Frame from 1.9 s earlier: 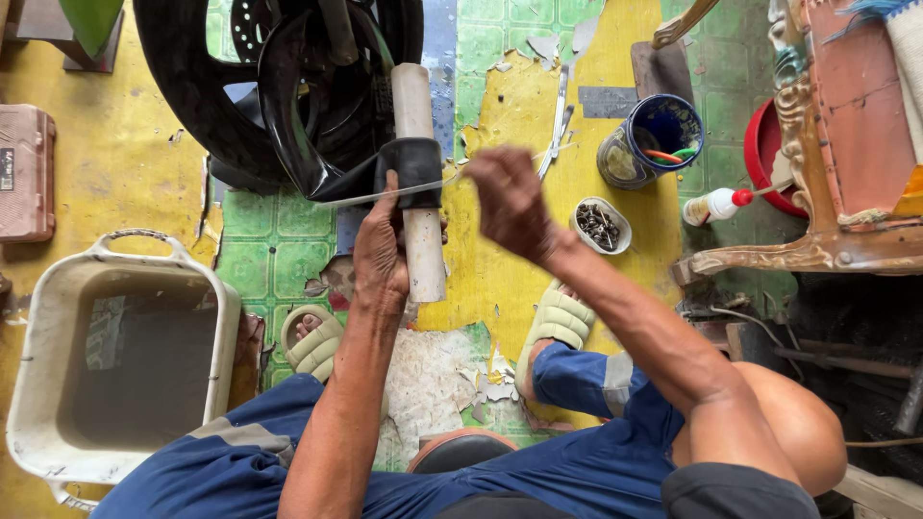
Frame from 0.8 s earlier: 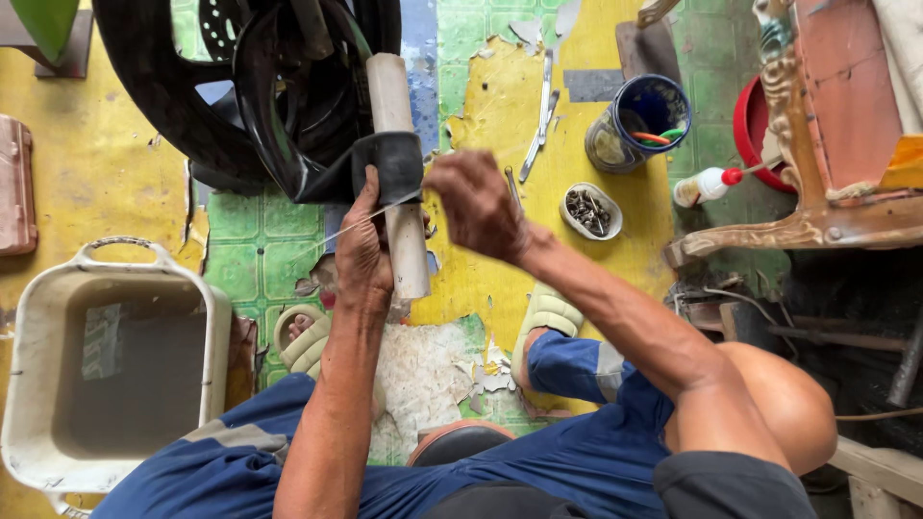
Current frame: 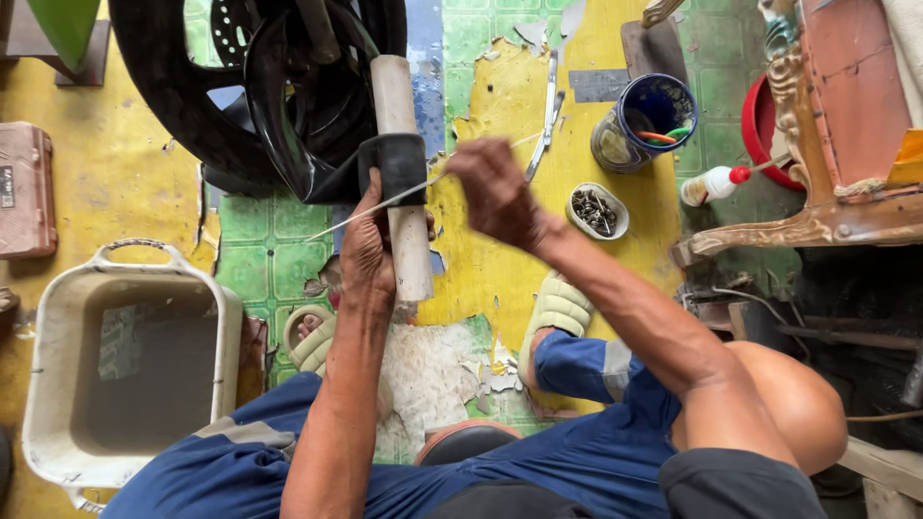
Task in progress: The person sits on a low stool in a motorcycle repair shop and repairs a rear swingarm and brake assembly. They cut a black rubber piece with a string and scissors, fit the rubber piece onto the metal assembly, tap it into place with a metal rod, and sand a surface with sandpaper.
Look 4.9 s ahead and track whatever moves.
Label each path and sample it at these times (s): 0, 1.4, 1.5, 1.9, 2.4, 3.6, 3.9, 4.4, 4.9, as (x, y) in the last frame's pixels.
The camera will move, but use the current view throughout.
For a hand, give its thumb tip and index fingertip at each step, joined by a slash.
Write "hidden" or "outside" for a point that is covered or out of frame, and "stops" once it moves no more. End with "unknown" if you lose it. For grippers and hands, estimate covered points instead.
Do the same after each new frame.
black rubber inner tube: (387, 169) (397, 173) (406, 175) (445, 186) (447, 189) (402, 188) (403, 186) (409, 185) (425, 178)
white plastic pipe: (401, 179) (413, 182) (421, 184) (456, 200) (514, 161) (719, 417) (729, 407) stops
thin hacksaw blade: (425, 185) (429, 158) (402, 175) (527, 15) (569, 125) (697, 407) (717, 450) (707, 454) hidden
pale power cord: (753, 300) (753, 300) (753, 300) (753, 300) (753, 300) (753, 300) (753, 300) (753, 300) (733, 302)
left hand: (372, 170)/(408, 181) (382, 176)/(415, 185) (385, 174)/(421, 187) (422, 179)/(462, 195) (439, 175)/(419, 219) (360, 175)/(381, 175) (359, 175)/(377, 176) (376, 173)/(391, 174) (394, 154)/(407, 160)
right hand: (459, 174)/(448, 171) (469, 150)/(459, 146) (454, 159)/(449, 158) (507, 93)/(514, 65) (543, 154)/(553, 140) (694, 475)/(702, 474) (707, 426)/(741, 431) (879, 313)/(890, 334) (895, 334)/(894, 352)

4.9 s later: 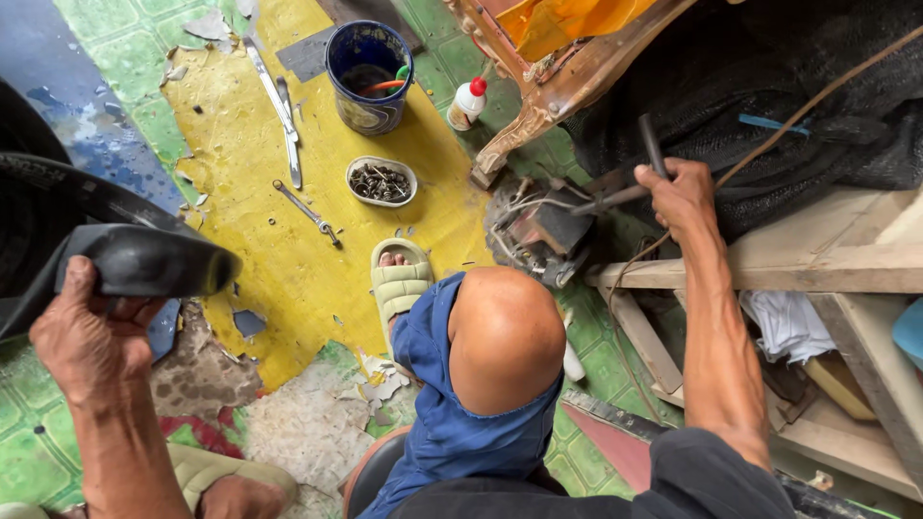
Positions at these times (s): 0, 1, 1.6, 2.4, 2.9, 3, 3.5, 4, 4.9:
black rubber inner tube: (141, 262) (60, 265) outside outside outside outside outside outside outside
metal tire patch press with T-handle: (555, 226) (406, 234) (243, 270) (213, 302) stops
pale power cord: (526, 205) (339, 218) (195, 300) (177, 326) (181, 327) (181, 327) (181, 327) (211, 315) (259, 295)
left hand: (71, 261)/(102, 256) outside/(10, 268) outside outside outside outside outside outside outside
right hand: (640, 169)/(647, 184) (453, 164)/(462, 147) (227, 195)/(234, 179) (177, 310)/(189, 290) (130, 229)/(101, 201) (115, 241)/(75, 213) (217, 185)/(231, 190) (160, 338)/(141, 309) (309, 336)/(303, 329)

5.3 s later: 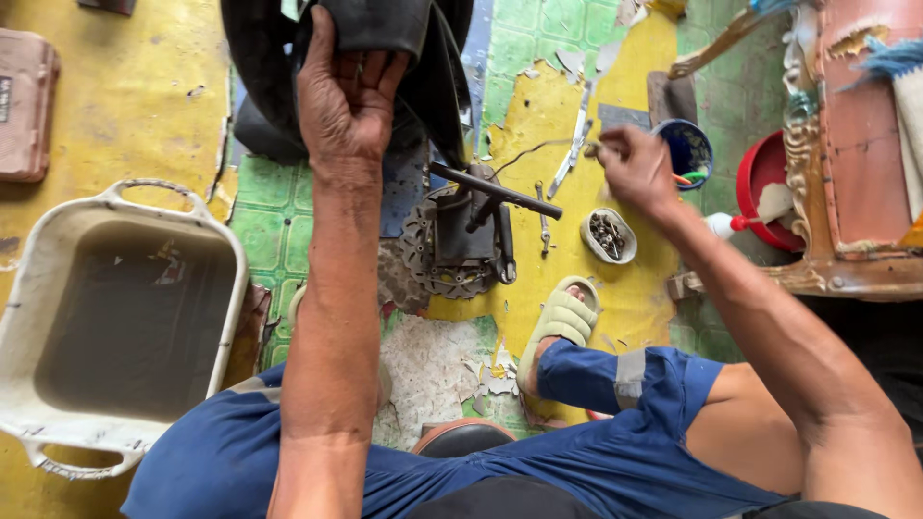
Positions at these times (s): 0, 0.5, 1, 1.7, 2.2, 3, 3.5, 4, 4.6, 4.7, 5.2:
black rubber inner tube: (368, 24) (323, 17) (276, 4) (309, 17) (245, 12) (267, 27) (273, 28) (287, 35) (309, 44) (317, 45) (310, 60)
pale power cord: (541, 147) (430, 215) (369, 415) (428, 326) (546, 150) (481, 475) (687, 281) (594, 263) (512, 316) (530, 340) (529, 341)
left hand: (313, 27)/(338, 8) (259, 15)/(284, 4) outside outside outside outside/(210, 16) outside/(235, 12) (213, 11)/(248, 5) (233, 18)/(273, 19) (241, 25)/(281, 24) (243, 48)/(276, 45)
right hand: (603, 147)/(602, 132) (483, 188)/(472, 169) (439, 445)/(402, 443) (848, 199)/(837, 180) (640, 79)/(621, 84) (763, 476)/(727, 477) (845, 475)/(817, 452) (787, 328)/(772, 302) (528, 315)/(537, 313) (550, 329)/(556, 325) (491, 246)/(503, 248)

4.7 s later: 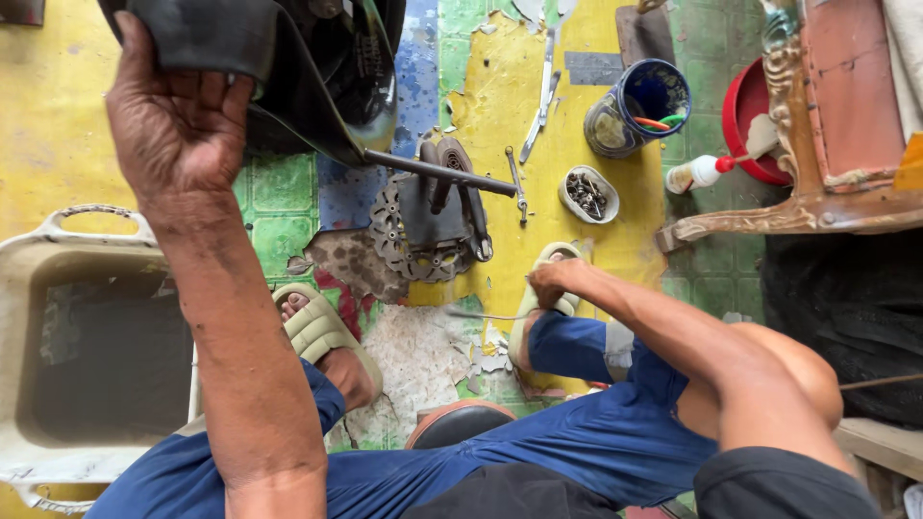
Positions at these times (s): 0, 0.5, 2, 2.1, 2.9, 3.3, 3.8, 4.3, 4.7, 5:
black rubber inner tube: (213, 36) (212, 53) (388, 85) (426, 142) (430, 227) (430, 233) (431, 235) (438, 225) stops
left hand: (115, 26)/(165, 17) (129, 51)/(168, 41) (306, 99)/(335, 92) (350, 151)/(374, 143) (392, 214)/(399, 227) (398, 222)/(404, 230) (403, 224)/(402, 254) (410, 214)/(409, 247) (412, 209)/(404, 225) (412, 202)/(405, 224)
right hand: (538, 299)/(545, 294) (466, 223)/(480, 222) (494, 77)/(493, 72) (529, 122)/(520, 121) (494, 207)/(473, 194) (467, 234)/(459, 204) (450, 219)/(467, 217) (448, 201)/(456, 195) (450, 201)/(461, 195) (458, 114)/(452, 110)

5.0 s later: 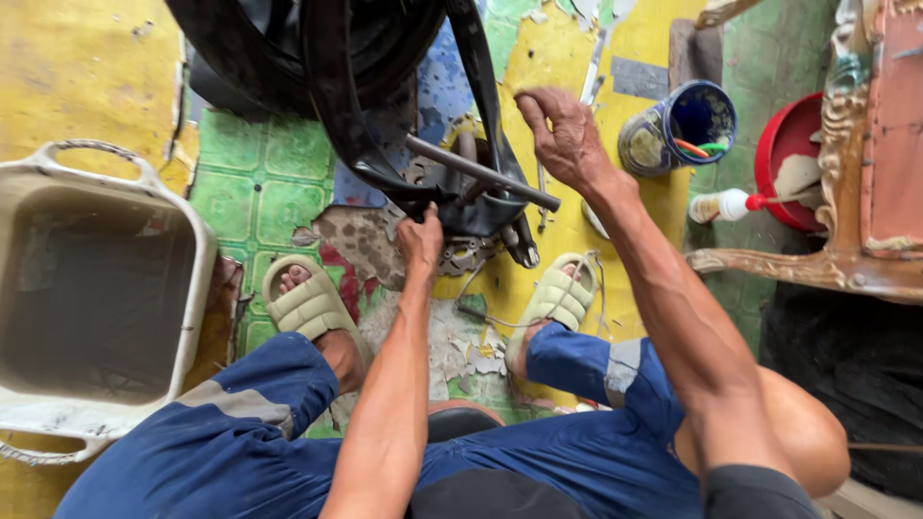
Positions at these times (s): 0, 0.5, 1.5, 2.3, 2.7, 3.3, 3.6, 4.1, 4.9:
black rubber inner tube: (461, 216) (463, 216) (423, 199) (469, 194) (473, 192) (470, 193) (466, 198) (386, 164) (469, 190)
metal tire patch press with T-handle: (469, 199) (473, 195) (473, 221) (481, 178) (486, 169) (485, 170) (493, 189) (493, 191) (499, 171)
left hand: (434, 189)/(422, 211) (435, 190)/(423, 213) (435, 189)/(431, 204) (447, 167)/(441, 197) (447, 164)/(434, 201) (447, 161)/(427, 199) (448, 162)/(429, 202) (446, 163)/(440, 185) (445, 163)/(437, 199)
right hand: (507, 110)/(501, 103) (506, 245)/(508, 230) (465, 184)/(468, 175) (503, 160)/(484, 132) (560, 180)/(561, 168) (517, 122)/(556, 149) (456, 138)/(511, 170) (444, 163)/(503, 181) (449, 108)/(472, 124)

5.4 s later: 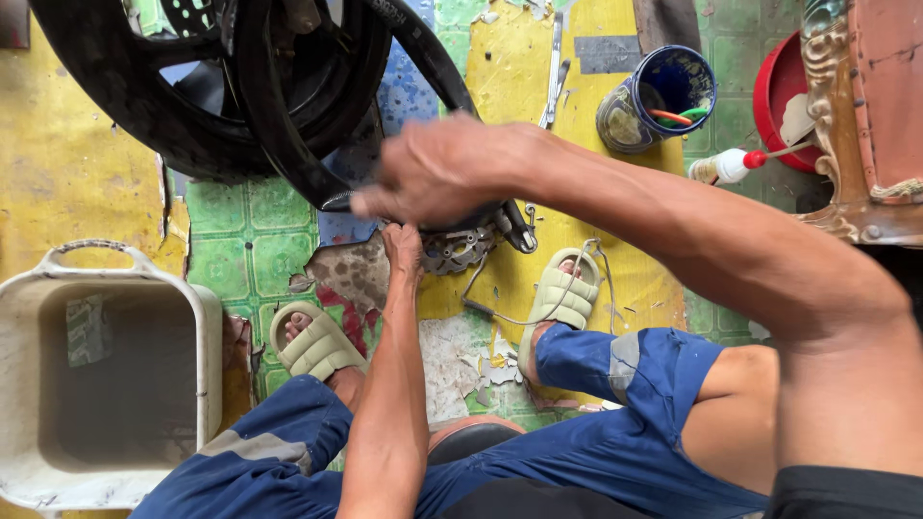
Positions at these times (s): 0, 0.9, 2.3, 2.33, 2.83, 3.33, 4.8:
black rubber inner tube: (335, 195) (444, 215) (439, 217) (440, 215) (443, 203) (448, 205) (472, 206)
metal tire patch press with T-handle: (453, 209) (446, 188) stops
left hand: (418, 188)/(420, 216) (417, 194)/(395, 181) (418, 196)/(395, 179) (418, 196)/(394, 178) (413, 194)/(401, 186) (417, 200)/(405, 191) (521, 229)/(571, 225)
right hand: (371, 195)/(434, 195) (525, 194)/(499, 161) (465, 213)/(471, 186) (462, 212)/(470, 190) (462, 184)/(470, 176) (471, 196)/(478, 175) (673, 196)/(662, 191)

